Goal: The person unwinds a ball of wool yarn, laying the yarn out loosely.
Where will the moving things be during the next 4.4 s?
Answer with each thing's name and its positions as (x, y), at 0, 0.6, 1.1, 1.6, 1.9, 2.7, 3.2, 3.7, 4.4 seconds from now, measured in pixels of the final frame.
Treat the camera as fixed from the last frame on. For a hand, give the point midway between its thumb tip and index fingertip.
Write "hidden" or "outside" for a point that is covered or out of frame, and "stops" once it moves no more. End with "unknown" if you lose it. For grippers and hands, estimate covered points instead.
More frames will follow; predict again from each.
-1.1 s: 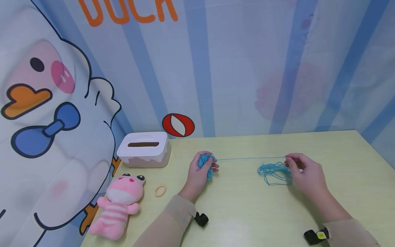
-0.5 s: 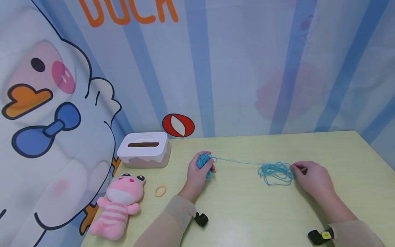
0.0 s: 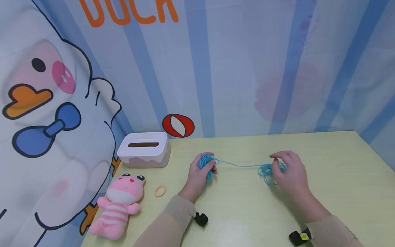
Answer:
right hand: (266, 156) (221, 161) (240, 157) (269, 156) (279, 158) (254, 157) (217, 158) (228, 159) (260, 155)

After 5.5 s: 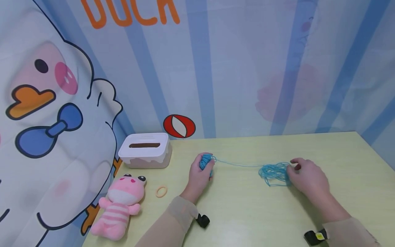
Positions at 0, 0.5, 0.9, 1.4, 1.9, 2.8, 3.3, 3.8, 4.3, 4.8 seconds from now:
right hand: (282, 161) (237, 156) (222, 161) (236, 161) (265, 156) (283, 165) (241, 159) (219, 162) (237, 159) (262, 154)

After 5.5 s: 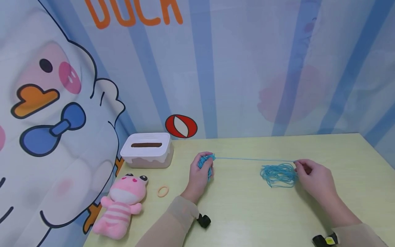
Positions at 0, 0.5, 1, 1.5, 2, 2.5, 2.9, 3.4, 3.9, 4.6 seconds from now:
right hand: (287, 161) (265, 158) (221, 162) (232, 159) (263, 155) (285, 159) (284, 167) (247, 161) (221, 168) (243, 161)

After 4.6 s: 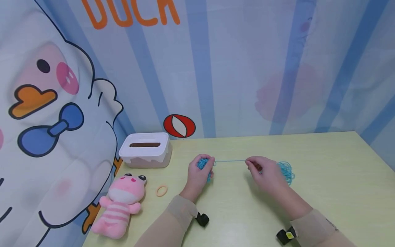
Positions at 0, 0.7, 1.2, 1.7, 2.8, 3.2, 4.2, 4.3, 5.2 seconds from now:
right hand: (242, 160) (269, 160) (282, 162) (259, 155) (223, 163) (240, 157) (278, 153) (282, 153) (275, 154)

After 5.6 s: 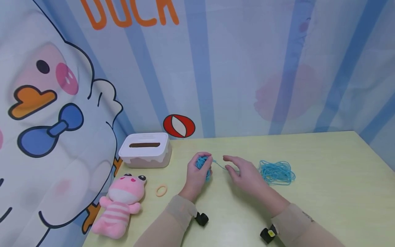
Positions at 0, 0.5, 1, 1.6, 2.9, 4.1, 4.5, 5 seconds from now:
right hand: (223, 158) (216, 162) (238, 159) (269, 154) (241, 170) (277, 156) (277, 164) (268, 172)

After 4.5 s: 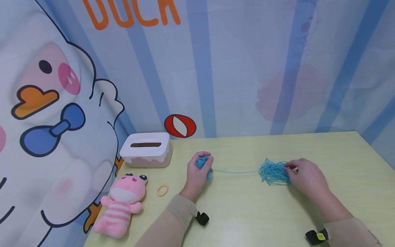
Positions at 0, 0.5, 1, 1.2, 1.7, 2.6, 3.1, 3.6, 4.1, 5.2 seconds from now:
loose blue yarn pile: (275, 172) (274, 172) (265, 161) (263, 157) stops
right hand: (278, 164) (269, 172) (262, 161) (260, 157) (221, 163) (249, 160) (275, 157) (278, 163) (271, 154) (226, 164)

